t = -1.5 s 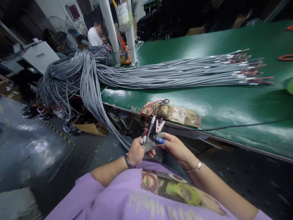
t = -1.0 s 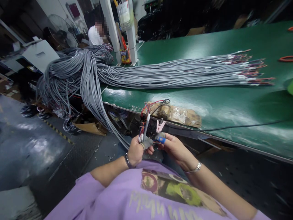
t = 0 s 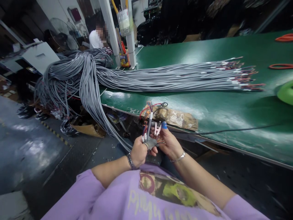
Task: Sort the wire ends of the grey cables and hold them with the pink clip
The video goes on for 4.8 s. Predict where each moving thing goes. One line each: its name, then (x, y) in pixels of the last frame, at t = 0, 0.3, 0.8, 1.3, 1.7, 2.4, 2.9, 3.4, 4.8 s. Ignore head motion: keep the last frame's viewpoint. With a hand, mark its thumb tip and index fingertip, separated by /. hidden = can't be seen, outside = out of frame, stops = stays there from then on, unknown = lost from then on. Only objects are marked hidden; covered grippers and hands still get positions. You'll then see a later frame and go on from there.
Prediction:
bunch of grey cables: (146, 136) (145, 137) (143, 134) (143, 136) (148, 146) (146, 142) (147, 144) (140, 140) (143, 142)
left hand: (159, 138)/(153, 143) (158, 140)/(151, 145) (156, 136)/(151, 142) (155, 138)/(150, 144) (163, 154)/(155, 155) (159, 152)/(155, 156) (159, 151)/(151, 151) (152, 140)/(150, 148) (157, 146)/(152, 152)
right hand: (160, 120)/(154, 128) (164, 120)/(154, 127) (160, 123)/(149, 131) (164, 125)/(151, 134) (152, 146)/(151, 148) (155, 146)/(157, 150) (151, 143)/(153, 146) stops

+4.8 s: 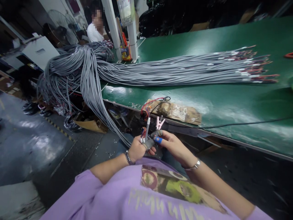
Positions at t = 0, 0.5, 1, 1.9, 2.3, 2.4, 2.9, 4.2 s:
bunch of grey cables: (145, 137) (145, 138) (143, 136) (145, 137) (146, 138) (146, 139) (146, 138) (147, 129)
left hand: (159, 141)/(153, 146) (158, 141)/(152, 147) (155, 138)/(151, 145) (158, 142)/(152, 147) (160, 144)/(152, 147) (160, 144)/(152, 147) (160, 144)/(151, 147) (162, 132)/(157, 137)
right hand: (152, 138)/(153, 140) (161, 130)/(162, 137) (154, 138)/(156, 142) (159, 135)/(159, 135) (155, 140)/(158, 135) stops

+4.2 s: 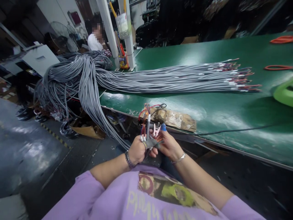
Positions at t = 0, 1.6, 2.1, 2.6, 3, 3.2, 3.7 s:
bunch of grey cables: (145, 136) (145, 141) (143, 138) (142, 138) (141, 144) (143, 146) (140, 144)
left hand: (159, 139)/(155, 144) (160, 145)/(156, 149) (156, 138)/(154, 144) (155, 137)/(153, 144) (154, 145)/(150, 150) (158, 148)/(151, 151) (152, 145)/(149, 150)

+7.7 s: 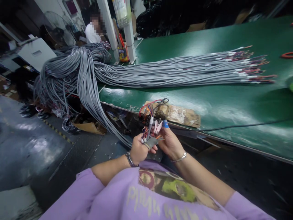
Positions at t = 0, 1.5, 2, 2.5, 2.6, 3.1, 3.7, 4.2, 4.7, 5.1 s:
bunch of grey cables: (146, 137) (143, 135) (146, 136) (145, 136) (144, 136) (144, 142) (140, 140) (142, 136) (144, 136) (142, 139)
left hand: (159, 137)/(154, 141) (157, 136)/(153, 142) (160, 136)/(156, 141) (160, 136)/(154, 139) (159, 137)/(154, 141) (159, 144)/(151, 146) (151, 141)/(149, 144) (155, 134)/(152, 139) (155, 134)/(153, 139) (155, 138)/(151, 142)

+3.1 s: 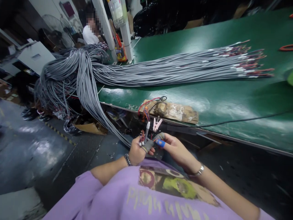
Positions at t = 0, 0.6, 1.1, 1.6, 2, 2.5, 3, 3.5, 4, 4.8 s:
bunch of grey cables: (144, 140) (140, 139) (142, 134) (143, 135) (142, 138) (149, 146) (144, 141) (144, 140) (143, 141) (141, 138)
left hand: (158, 141)/(151, 144) (151, 139)/(149, 143) (154, 132)/(152, 137) (154, 132)/(153, 137) (154, 136)/(151, 140) (163, 150)/(155, 149) (158, 142)/(152, 146) (157, 146)/(153, 150) (158, 145)/(150, 145) (153, 141)/(149, 144)
right hand: (156, 141)/(156, 143) (151, 137)/(153, 141) (162, 119)/(151, 125) (159, 116)/(152, 124) (159, 127)/(153, 135) (149, 140)/(151, 145) (153, 139)/(156, 143) (152, 139)/(153, 143) (151, 139)/(154, 143) (153, 131)/(156, 139)

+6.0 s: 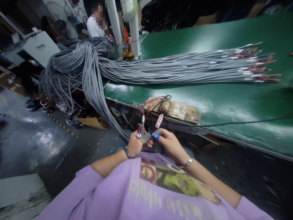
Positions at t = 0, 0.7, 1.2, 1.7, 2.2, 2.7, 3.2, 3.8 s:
bunch of grey cables: (141, 132) (141, 132) (139, 131) (146, 128) stops
left hand: (152, 133)/(148, 135) (154, 132)/(148, 134) (151, 130)/(147, 134) (160, 129)/(155, 133) (161, 129)/(155, 134) (158, 132)/(153, 135) (157, 127)/(153, 132) (159, 129)/(154, 134)
right hand: (153, 134)/(155, 138) (151, 130)/(154, 134) (158, 128)/(160, 134) (163, 117)/(158, 127) (163, 114)/(149, 122) (166, 114)/(156, 122) (163, 115)/(149, 122) (166, 116)/(154, 121)

